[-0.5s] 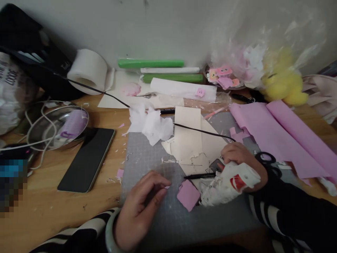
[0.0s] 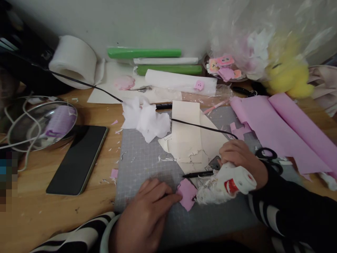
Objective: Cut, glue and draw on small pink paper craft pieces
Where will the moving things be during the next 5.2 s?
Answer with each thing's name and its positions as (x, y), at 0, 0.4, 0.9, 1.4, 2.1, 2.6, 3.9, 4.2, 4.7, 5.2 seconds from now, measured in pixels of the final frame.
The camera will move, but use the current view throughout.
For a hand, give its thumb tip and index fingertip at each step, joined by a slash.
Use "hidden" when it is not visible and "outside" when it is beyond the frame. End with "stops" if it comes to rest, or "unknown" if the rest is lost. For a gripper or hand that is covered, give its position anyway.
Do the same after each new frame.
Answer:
white hot glue gun: (225, 185) (241, 173) (208, 118) (203, 118) (203, 118) (203, 118) (203, 118) (204, 118) (234, 120) (215, 173)
tiny pink paper strip: hidden hidden hidden (178, 212) (179, 208) (200, 198) (197, 209) stops
left hand: (163, 206)/(188, 198) (164, 203)/(186, 199) (170, 200)/(171, 205) (182, 212)/(173, 220) (176, 211)/(175, 212) (173, 209)/(180, 219) (173, 212)/(182, 221) (172, 214)/(181, 221) (169, 212)/(178, 220) (170, 212)/(180, 217)
right hand: (219, 162)/(219, 166) (224, 155)/(233, 154) (212, 130)/(217, 125) (174, 229)/(177, 220) (183, 204)/(180, 207) (208, 196)/(203, 200) (229, 147)/(230, 148) (210, 134)/(217, 141) (229, 140)/(235, 134) (218, 160)/(220, 158)

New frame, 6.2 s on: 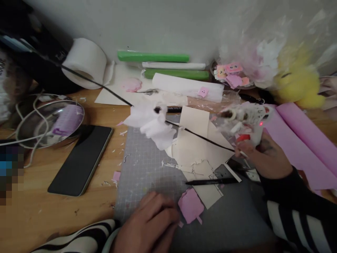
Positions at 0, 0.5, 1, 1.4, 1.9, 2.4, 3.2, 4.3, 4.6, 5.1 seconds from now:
white hot glue gun: (221, 142) (220, 130) (221, 129) (220, 129) (221, 129) (221, 129) (221, 128) (221, 129) (222, 129) (249, 126)
tiny pink paper strip: (181, 224) (172, 195) (181, 187) (177, 187) (182, 188) (186, 190) (183, 193) stops
left hand: (171, 217)/(180, 224) (171, 194)/(175, 200) (182, 188)/(181, 197) (174, 186)/(177, 189) (180, 187)/(183, 192) (182, 192)/(186, 198) (178, 203)/(191, 199) (191, 211)/(196, 220) (191, 219)/(198, 223) (159, 185)/(156, 213)

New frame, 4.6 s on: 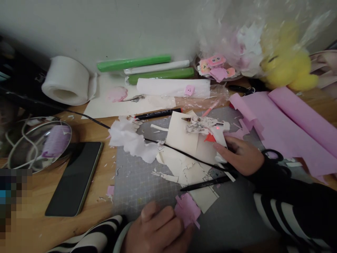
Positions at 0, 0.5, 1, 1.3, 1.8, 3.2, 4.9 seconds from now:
white hot glue gun: (209, 128) (232, 123) (221, 199) (215, 210) (212, 214) (221, 223) (212, 121)
black-handled scissors: hidden (272, 163) (272, 163) (272, 163) (272, 163) (272, 163) (270, 170)
left hand: (184, 227)/(193, 229) (144, 200)/(145, 228) (139, 187)/(140, 221) (137, 188)/(141, 221) (138, 188)/(141, 220) (138, 187)/(141, 219) (304, 245)/(315, 231)
right hand: (213, 144)/(216, 149) (227, 144)/(226, 142) (216, 182)/(226, 181) (216, 183)/(217, 187) (216, 184)/(214, 189) (214, 187)/(221, 190) (286, 178)/(272, 168)

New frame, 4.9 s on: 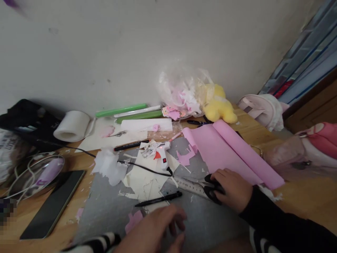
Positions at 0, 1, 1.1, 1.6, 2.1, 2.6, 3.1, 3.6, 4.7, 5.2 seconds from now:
black-handled scissors: (206, 185) (226, 188) (219, 183) (210, 178) (207, 176) (207, 176) (213, 182) (232, 172) (234, 171) (242, 175)
large rolled pink paper sheet: (226, 151) (227, 150) (225, 152) (220, 153) (222, 154) (222, 154) (222, 154) (221, 150) (226, 157) (219, 149)
left hand: (181, 227)/(191, 217) (206, 148)/(204, 146) (204, 150)/(203, 147) (199, 151)/(197, 148) (199, 151)/(198, 149) (197, 152)/(196, 147) (195, 150)/(195, 146) (202, 162)/(204, 146) (207, 173)/(211, 154) (206, 167)/(204, 143)
right hand: (216, 190)/(210, 183) (237, 181)/(216, 206) (226, 177)/(212, 203) (214, 172)/(202, 195) (213, 171)/(197, 191) (213, 174)/(200, 188) (219, 177)/(208, 198) (234, 166)/(237, 192) (238, 167)/(244, 184) (249, 167)/(247, 196)

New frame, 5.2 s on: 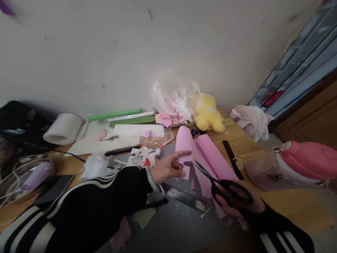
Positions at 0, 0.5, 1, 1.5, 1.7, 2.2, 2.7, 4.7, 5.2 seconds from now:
black-handled scissors: (220, 186) (221, 190) (213, 190) (211, 192) (211, 193) (213, 195) (222, 197) hidden hidden
large rolled pink paper sheet: (203, 160) (205, 161) (205, 163) (205, 164) (206, 164) (205, 165) (204, 168) stops
small pink paper cutout: hidden hidden hidden hidden hidden hidden (160, 192) (97, 212) (98, 217)
left hand: (188, 178)/(190, 152) (186, 187)/(187, 148) (181, 190)/(189, 153) (183, 192)/(190, 156) (183, 193)/(191, 157) (182, 191)/(188, 155) (161, 200)/(166, 179) (96, 209)/(99, 234) (100, 213)/(103, 239)
right hand: (226, 179)/(223, 205) (227, 189)/(217, 210) (217, 186)/(215, 206) (216, 191)/(220, 208) (216, 193)/(222, 209) (217, 194)/(225, 209) (226, 200)/(224, 223) unknown

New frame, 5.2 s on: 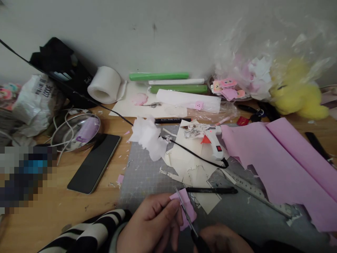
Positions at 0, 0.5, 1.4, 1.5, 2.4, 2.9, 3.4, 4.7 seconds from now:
black-handled scissors: hidden hidden (233, 196) (233, 196) (247, 199) stops
small pink paper cutout: (176, 198) (171, 194) (167, 215) (164, 217) (170, 226) (171, 222) (171, 220) (168, 224)
left hand: (187, 197)/(182, 225) (180, 192)/(178, 214) (172, 213)/(163, 211) (170, 210)/(161, 213) (174, 224)/(167, 232) (172, 218)/(166, 227) (172, 215)/(167, 226) (167, 213)/(159, 227)

